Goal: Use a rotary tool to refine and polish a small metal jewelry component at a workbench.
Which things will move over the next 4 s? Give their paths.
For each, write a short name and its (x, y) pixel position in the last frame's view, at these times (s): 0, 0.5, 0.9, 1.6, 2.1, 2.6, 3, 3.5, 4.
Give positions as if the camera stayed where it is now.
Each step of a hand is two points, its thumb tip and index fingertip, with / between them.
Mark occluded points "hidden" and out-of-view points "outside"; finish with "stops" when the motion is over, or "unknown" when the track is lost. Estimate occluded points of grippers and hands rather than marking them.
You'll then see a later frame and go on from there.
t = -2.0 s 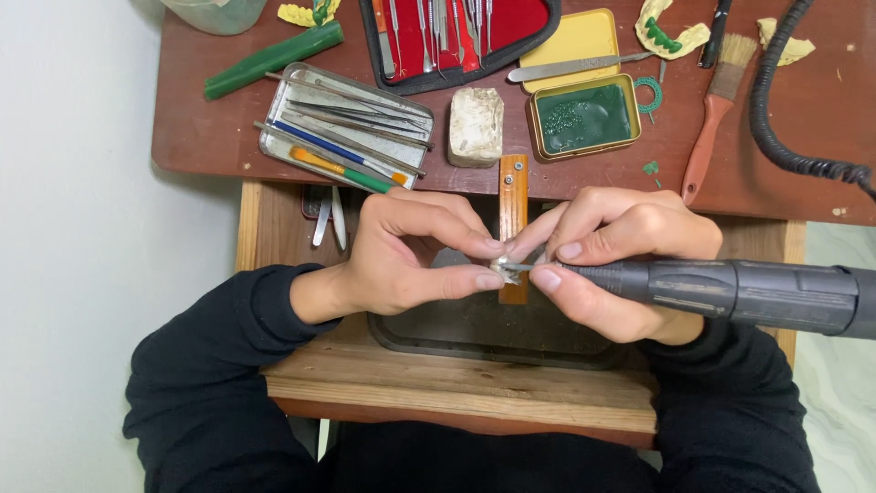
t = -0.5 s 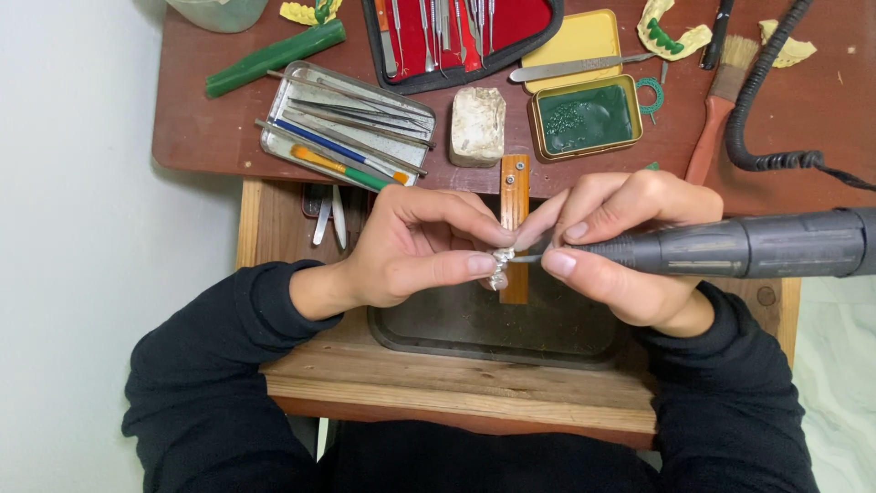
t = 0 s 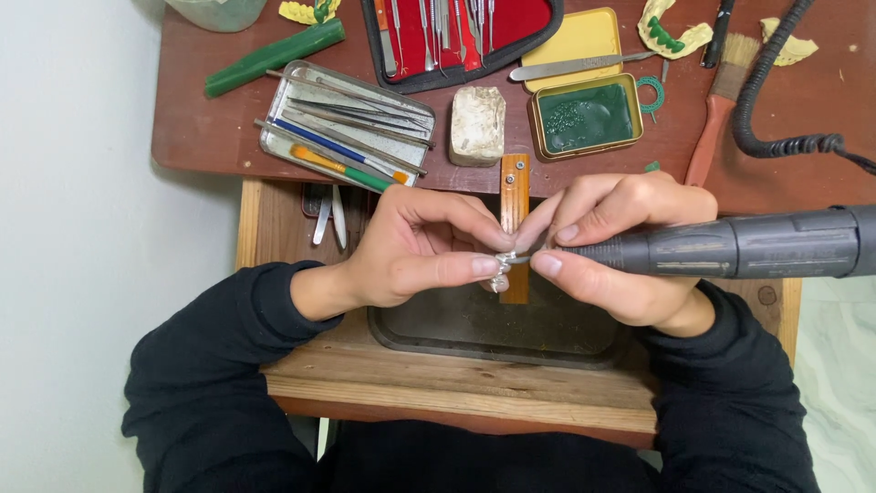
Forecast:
dark gray rotary tool handpiece: (723, 246) (717, 249) (721, 249) (714, 254) (728, 253) (737, 279) (740, 283) stops
small silver jewelry piece: (501, 270) (500, 268) (501, 268) (499, 266) (495, 270) (495, 261) (498, 269) (499, 262) (494, 242)
left hand: (483, 273)/(499, 249) (482, 270)/(498, 245) (482, 270)/(498, 245) (482, 267)/(498, 242) (474, 268)/(496, 245) (474, 269)/(502, 235) (476, 272)/(488, 242) (476, 276)/(474, 251) (476, 267)/(472, 235)
right hand: (546, 264)/(587, 250) (540, 266)/(578, 249) (544, 267)/(585, 252) (541, 265)/(576, 250) (548, 266)/(588, 248) (558, 274)/(599, 246) (560, 279)/(602, 251) (567, 278)/(610, 250) (566, 268)/(610, 245)

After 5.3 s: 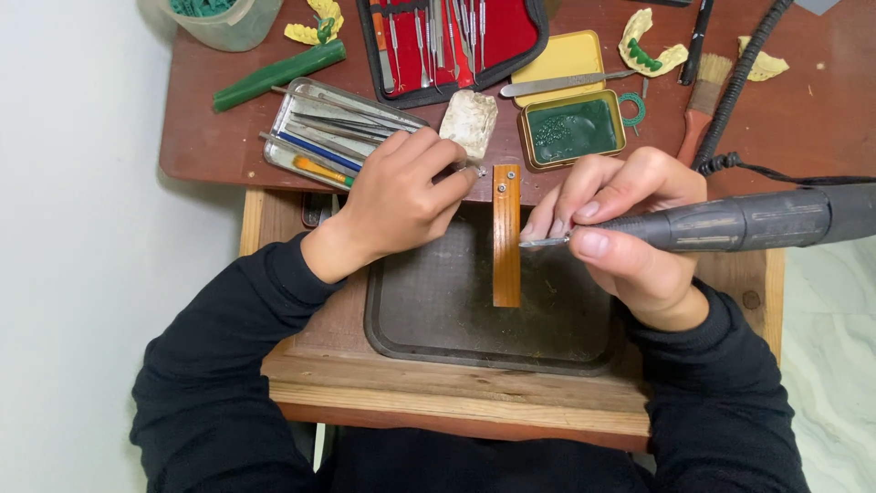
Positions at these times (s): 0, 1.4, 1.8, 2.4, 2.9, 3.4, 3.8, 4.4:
dark gray rotary tool handpiece: (728, 223) (669, 222) (656, 228) (666, 236) (666, 247) (672, 252) (681, 255) (681, 215)
left hand: (463, 184)/(470, 170) (491, 259)/(484, 246) (485, 262)/(479, 259) (490, 269)/(475, 260) (487, 270)/(478, 259) (489, 276)/(483, 262) (480, 284)/(482, 269) (491, 279)/(487, 269)
right hand: (577, 243)/(603, 218) (527, 271)/(546, 241) (529, 282)/(544, 244) (530, 288)/(555, 246) (524, 297)/(553, 253) (528, 302)/(559, 257) (529, 303)/(555, 262) (528, 294)/(545, 254)

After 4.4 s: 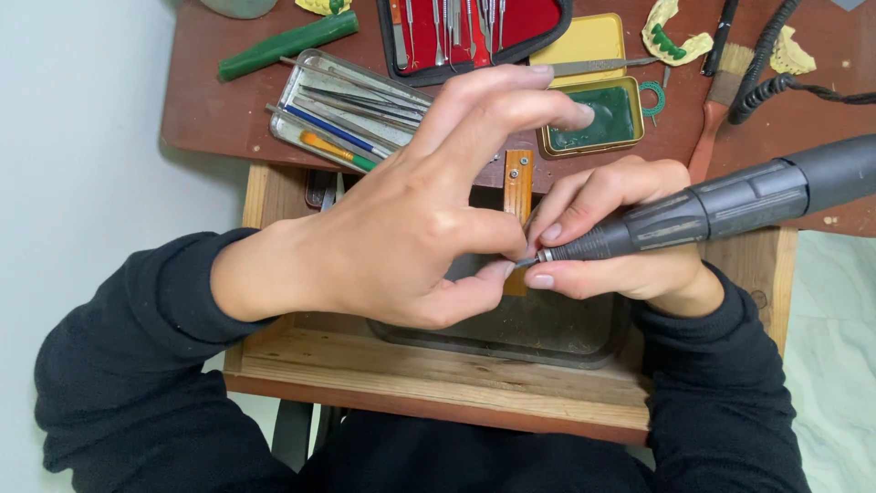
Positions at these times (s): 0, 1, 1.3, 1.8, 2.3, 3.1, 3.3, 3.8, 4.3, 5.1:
dark gray rotary tool handpiece: (709, 210) (731, 276) (720, 268) (703, 270) (713, 269) (694, 273) (702, 285) (713, 262) (695, 263) (710, 248)
left hand: (512, 268)/(508, 257) (499, 275)/(521, 279) (506, 282)/(510, 279) (496, 296)/(525, 273) (497, 268)/(505, 263) (496, 280)/(512, 263) (495, 278)/(495, 266) (510, 269)/(498, 256) (504, 286)/(496, 266) (518, 221)/(521, 216)
right hand: (543, 287)/(565, 246) (539, 311)/(576, 296) (546, 312)/(575, 291) (522, 306)/(552, 295) (537, 312)/(565, 297) (519, 305)/(541, 293) (527, 309)/(551, 301) (541, 304)/(566, 291) (528, 297)/(553, 291) (543, 310)/(577, 287)

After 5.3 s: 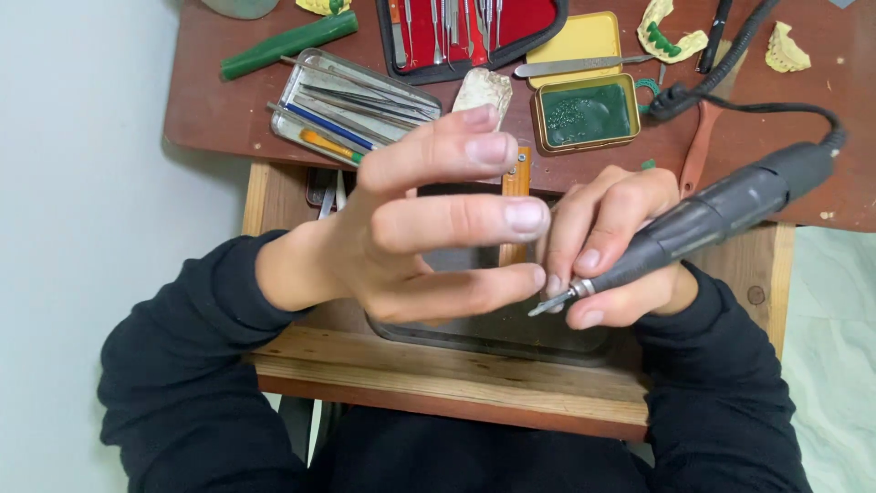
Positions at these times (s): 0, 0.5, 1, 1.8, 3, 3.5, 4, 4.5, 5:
dark gray rotary tool handpiece: (705, 219) (719, 223) (727, 254) (748, 204) (723, 208) (698, 188) (699, 186) (710, 184) (699, 181)
left hand: (541, 239)/(548, 257) (552, 232)/(535, 227) (534, 238)/(532, 224) (551, 247)/(542, 223) (501, 257)/(535, 239) (526, 219)/(530, 223) (519, 259)/(524, 236) (506, 251)/(522, 243) (513, 244)/(528, 214)
right hand: (574, 319)/(598, 271) (578, 252)/(611, 211) (578, 261)/(625, 224) (565, 267)/(600, 232) (547, 276)/(574, 243) (539, 260)/(562, 237) (537, 263)/(557, 234) (541, 268)/(571, 235) (536, 256)/(570, 223)

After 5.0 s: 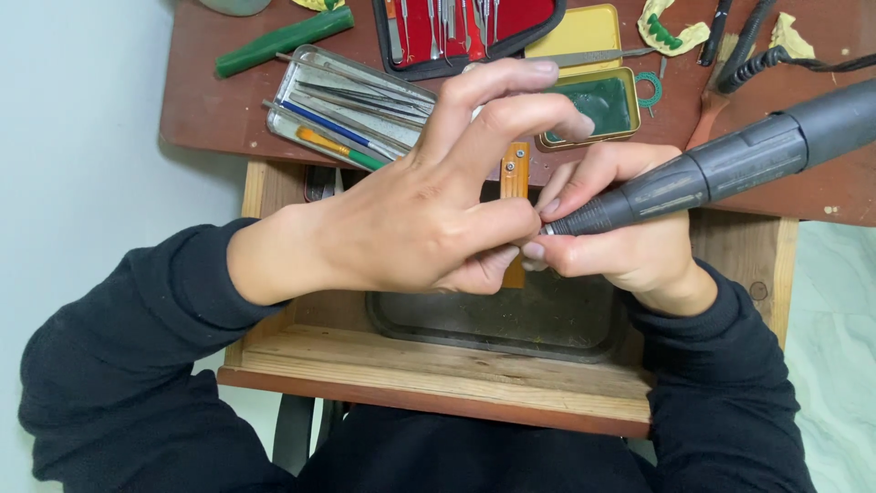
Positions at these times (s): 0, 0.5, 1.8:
left hand: (515, 239)/(530, 209) (510, 255)/(514, 237) (517, 237)/(508, 217)

